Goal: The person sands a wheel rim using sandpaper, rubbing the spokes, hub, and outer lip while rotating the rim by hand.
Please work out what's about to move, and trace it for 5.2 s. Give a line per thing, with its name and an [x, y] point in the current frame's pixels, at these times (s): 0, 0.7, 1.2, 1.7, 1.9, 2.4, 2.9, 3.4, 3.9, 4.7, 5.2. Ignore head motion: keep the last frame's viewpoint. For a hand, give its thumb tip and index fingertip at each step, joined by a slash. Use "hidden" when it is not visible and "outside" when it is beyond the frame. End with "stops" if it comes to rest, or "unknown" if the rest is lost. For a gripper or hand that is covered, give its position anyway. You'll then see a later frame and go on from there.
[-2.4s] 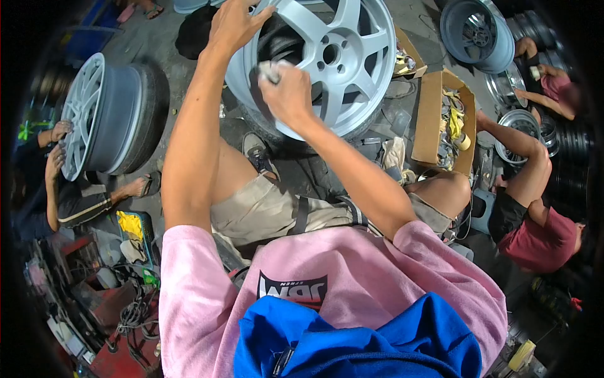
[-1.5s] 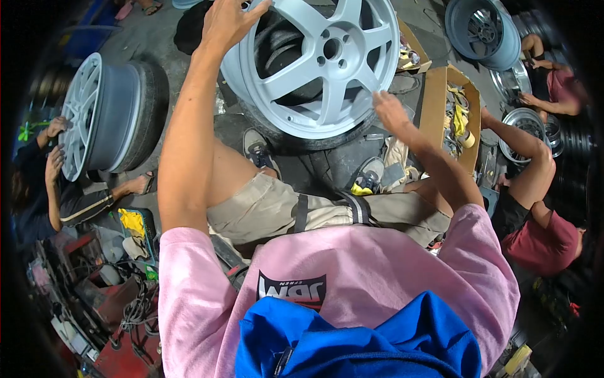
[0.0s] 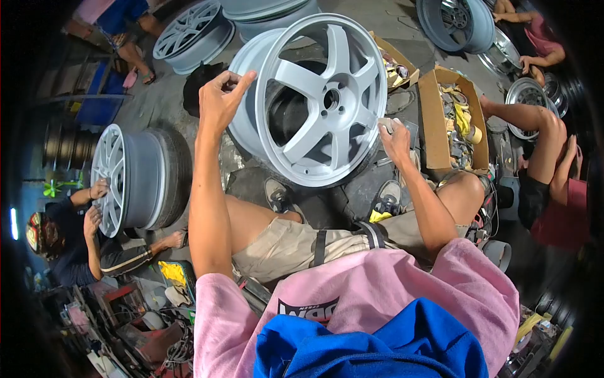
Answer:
light gray six-spoke wheel rim: [321, 99] [320, 102] [325, 98] [331, 96] [337, 98] [337, 100] [316, 100] [316, 100] [315, 104] [304, 107] [301, 112]
small folded sandpaper piece: [387, 125] [377, 134] [370, 132] [381, 132] [408, 115] [408, 115] [380, 129] [368, 131] [358, 126] [270, 111] [273, 122]
left hand: [252, 74]/[241, 86] [327, 97]/[316, 83] [349, 151]/[345, 133] [379, 104]/[380, 99] [352, 48]/[352, 41] [263, 60]/[263, 55] [203, 80]/[205, 77] [238, 100]/[231, 110] [257, 115]/[245, 120] [246, 70]/[245, 92] [239, 73]/[246, 94]
right hand: [382, 126]/[383, 122] [374, 137]/[374, 133] [367, 136]/[366, 129] [378, 131]/[378, 130] [401, 116]/[396, 113] [403, 115]/[400, 111] [374, 132]/[374, 125] [366, 135]/[366, 130] [355, 128]/[356, 125] [261, 118]/[264, 115] [265, 130]/[269, 129]

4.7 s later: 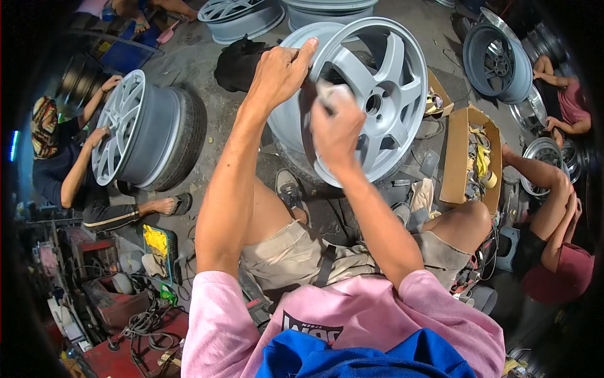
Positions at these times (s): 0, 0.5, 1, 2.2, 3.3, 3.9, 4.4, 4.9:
small folded sandpaper piece: [328, 94] [326, 107] [394, 183] [428, 123] [415, 142] [408, 136] [372, 115] [395, 118]
left hand: [317, 44]/[301, 68] [309, 44]/[303, 70] [323, 49]/[303, 67] [322, 68]/[311, 71] [325, 57]/[304, 68] [329, 39]/[313, 47] [327, 46]/[313, 51] [329, 57]/[316, 56]
right hand: [317, 97]/[320, 95] [315, 112]/[319, 112] [392, 187]/[394, 182] [422, 118]/[423, 121] [413, 139]/[415, 144] [405, 141]/[405, 131] [369, 117]/[365, 112] [402, 125]/[393, 115]

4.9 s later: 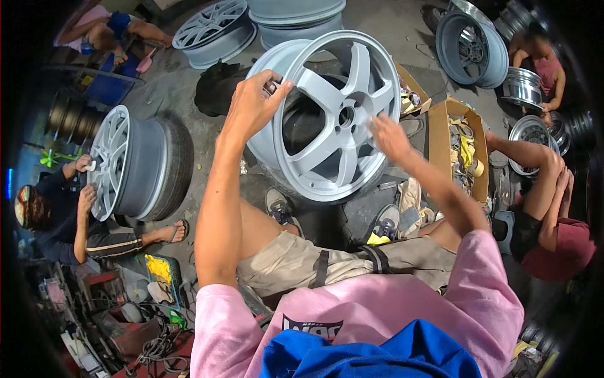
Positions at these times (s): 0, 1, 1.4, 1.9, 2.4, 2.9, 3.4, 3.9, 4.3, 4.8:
light gray six-spoke wheel rim: [334, 115] [333, 113] [333, 113] [333, 113] [333, 113] [333, 113] [333, 113] [333, 115] [311, 100] [304, 96]
small folded sandpaper piece: [369, 127] [399, 104] [336, 109] [268, 120] [197, 195] [195, 209] [350, 166] [391, 127] [378, 112] [329, 151]
left hand: [292, 84]/[280, 84] [389, 121]/[378, 117] [331, 124]/[323, 125] [267, 145]/[262, 139] [202, 206]/[202, 208] [200, 217]/[203, 218] [339, 185]/[335, 184] [285, 140]/[267, 151] [236, 110]/[233, 125] [226, 103]/[227, 111]
right hand: [377, 132]/[367, 123] [447, 173]/[440, 170] [413, 239]/[401, 241] [409, 237]/[399, 243] [429, 245]/[418, 247] [475, 173]/[464, 170] [352, 167]/[345, 165] [389, 124]/[390, 126] [377, 110]/[379, 109] [330, 158]/[330, 150]

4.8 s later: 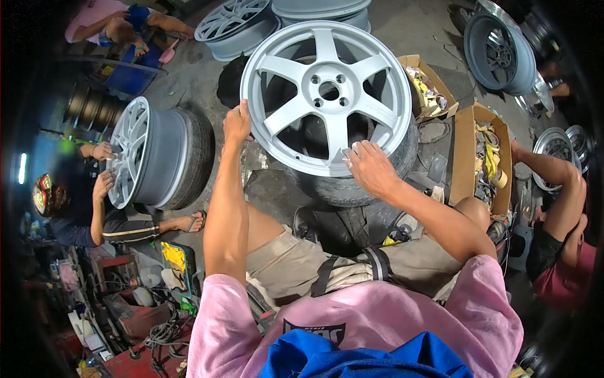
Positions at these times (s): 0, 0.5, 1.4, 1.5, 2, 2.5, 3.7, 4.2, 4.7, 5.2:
light gray six-spoke wheel rim: [327, 94] [328, 93] [347, 100] [346, 102] [376, 153] [385, 165] [388, 174] stops
small folded sandpaper piece: [349, 154] [336, 161] [440, 152] [449, 152] [458, 166] [458, 177] [394, 204] [386, 198] [403, 204] [414, 196]
left hand: [244, 99]/[246, 107] [243, 100]/[245, 112] [318, 94]/[299, 93] [324, 94]/[298, 94] [365, 211]/[349, 184] [382, 173]/[377, 168] [372, 108]/[362, 92] [363, 108]/[359, 97] [362, 108]/[355, 103] [367, 107]/[361, 103]
right hand: [349, 162]/[350, 153] [340, 176]/[336, 167] [436, 155]/[437, 151] [451, 145]/[442, 148] [457, 158]/[456, 166] [458, 172]/[459, 177] [396, 211]/[396, 199] [390, 210]/[387, 195] [402, 214]/[403, 202] [417, 206]/[418, 201]

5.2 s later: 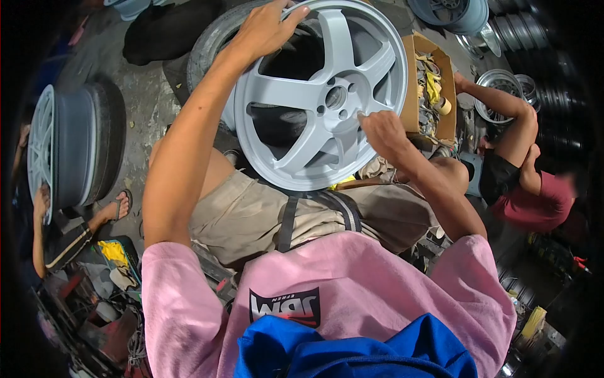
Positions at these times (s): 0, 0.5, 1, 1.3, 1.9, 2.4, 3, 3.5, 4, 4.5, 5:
small folded sandpaper piece: [360, 116] [360, 91] [337, 90] [355, 88] [352, 84] [330, 98] [336, 83] [363, 109] [362, 106] [348, 122] [347, 117]
right hand: [365, 127]/[365, 122] [362, 95]/[351, 90] [339, 112]/[333, 90] [345, 111]/[340, 90] [362, 106]/[349, 82] [334, 112]/[336, 92] [331, 83]/[326, 80] [370, 124]/[360, 103] [367, 122]/[360, 105] [349, 131]/[346, 121] [348, 112]/[341, 117]

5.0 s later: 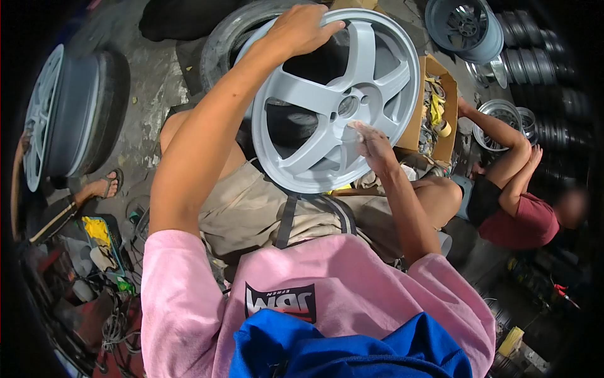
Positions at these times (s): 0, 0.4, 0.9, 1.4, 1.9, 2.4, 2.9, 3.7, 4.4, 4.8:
light gray six-spoke wheel rim: [338, 102] [338, 103] [336, 102] [338, 103] [337, 102] [337, 104] [335, 104] [335, 104] [337, 105] [340, 116]
small folded sandpaper piece: [356, 127] [355, 123] [358, 132] [366, 103] [369, 102] [366, 101] [377, 109] [350, 96] [403, 111] [443, 147]
left hand: [339, 24]/[324, 19] [338, 22]/[325, 18] [337, 22]/[320, 22] [342, 23]/[329, 23] [340, 27]/[323, 22] [337, 22]/[321, 20] [337, 24]/[320, 24] [340, 26]/[322, 22] [336, 7]/[318, 3] [366, 106]/[347, 94]
right hand: [358, 122]/[350, 126] [361, 128]/[362, 127] [367, 129]/[364, 141] [367, 112]/[364, 99] [370, 98]/[361, 98] [371, 111]/[371, 107] [383, 117]/[381, 111] [354, 100]/[352, 94] [413, 107]/[403, 113] [442, 144]/[439, 154]

